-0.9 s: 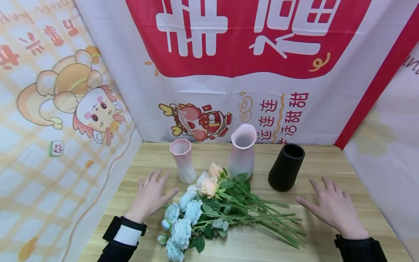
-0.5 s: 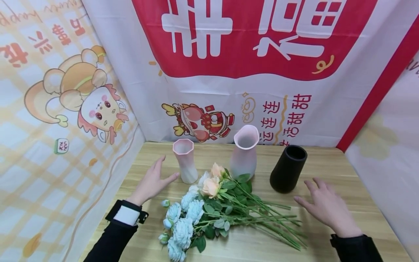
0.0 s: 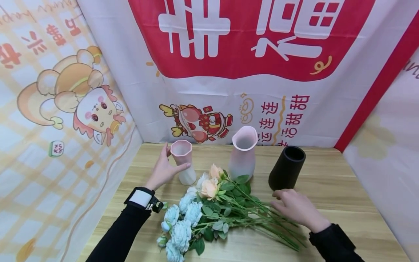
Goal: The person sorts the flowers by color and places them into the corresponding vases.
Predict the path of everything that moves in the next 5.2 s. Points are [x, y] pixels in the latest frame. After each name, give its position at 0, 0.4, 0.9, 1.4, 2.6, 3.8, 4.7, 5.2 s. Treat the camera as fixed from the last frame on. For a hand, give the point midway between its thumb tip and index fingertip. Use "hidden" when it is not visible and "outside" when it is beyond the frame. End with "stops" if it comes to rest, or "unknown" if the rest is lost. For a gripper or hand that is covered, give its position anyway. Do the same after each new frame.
peach rose: [232, 183] [232, 183] [232, 183] [232, 183] [244, 152] [292, 134] [274, 124] [241, 123]
left hand: [175, 152] [180, 151] [185, 150] [186, 152] stops
right hand: [268, 200] [257, 197] [252, 200] [250, 201] [251, 172] [260, 148] [241, 129] [219, 131]

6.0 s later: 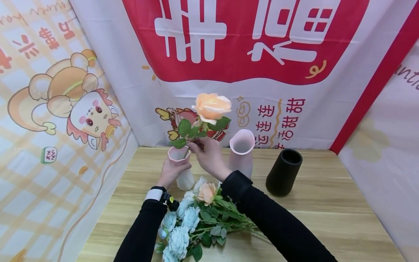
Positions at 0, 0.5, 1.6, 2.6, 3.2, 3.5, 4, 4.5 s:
peach rose: [198, 130] [179, 134] [170, 130] stops
right hand: [186, 143] [182, 148] [233, 184] [236, 205] [236, 215] stops

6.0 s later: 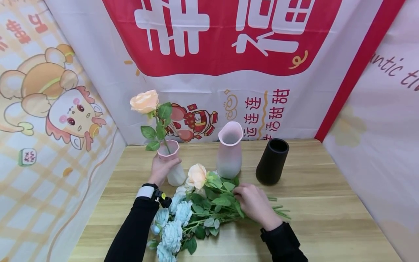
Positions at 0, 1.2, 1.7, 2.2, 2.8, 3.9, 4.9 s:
peach rose: [221, 188] [242, 160] [266, 141] [275, 144] [277, 145] [254, 140] [224, 136]
right hand: [231, 195] [247, 171] [259, 158] [258, 156] [257, 151] [235, 138] [208, 137]

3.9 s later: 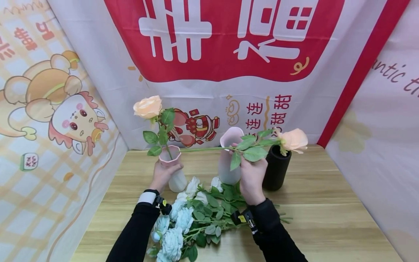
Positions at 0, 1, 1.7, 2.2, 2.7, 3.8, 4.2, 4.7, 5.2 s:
peach rose: [256, 145] [225, 141] [220, 139] [214, 132] [184, 130] [151, 122] [151, 123] [149, 136] [157, 144]
right hand: [236, 143] [210, 142] [206, 140] [198, 136] [176, 138] [152, 134] [152, 135] [155, 147] [178, 157]

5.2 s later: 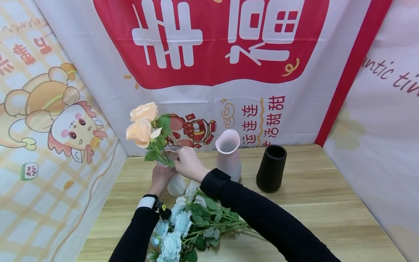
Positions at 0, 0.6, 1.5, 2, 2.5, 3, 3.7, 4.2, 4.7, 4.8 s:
left hand: [172, 161] [173, 163] [173, 163] [173, 162] [167, 166] [169, 172] [192, 172] [211, 156] [224, 148] [227, 147]
right hand: [174, 161] [186, 169] [216, 192] [227, 206] [228, 212] [229, 213] [228, 215] [229, 220] [234, 223] [234, 224]

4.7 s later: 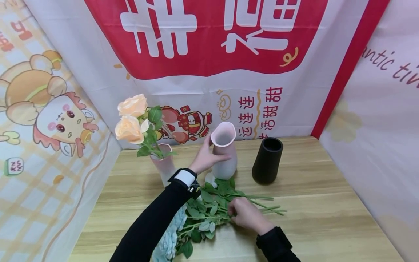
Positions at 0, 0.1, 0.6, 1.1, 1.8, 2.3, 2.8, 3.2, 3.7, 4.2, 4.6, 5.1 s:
light blue flower stem: [196, 222] [196, 222] [197, 222] [196, 223] [206, 212] [224, 200] [231, 190] [234, 189] [239, 174] [258, 134] [298, 109] [329, 114]
right hand: [229, 217] [229, 217] [226, 217] [226, 217] [239, 195] [257, 179] [267, 171] [269, 165] [266, 164] [263, 159] [265, 155] [273, 148]

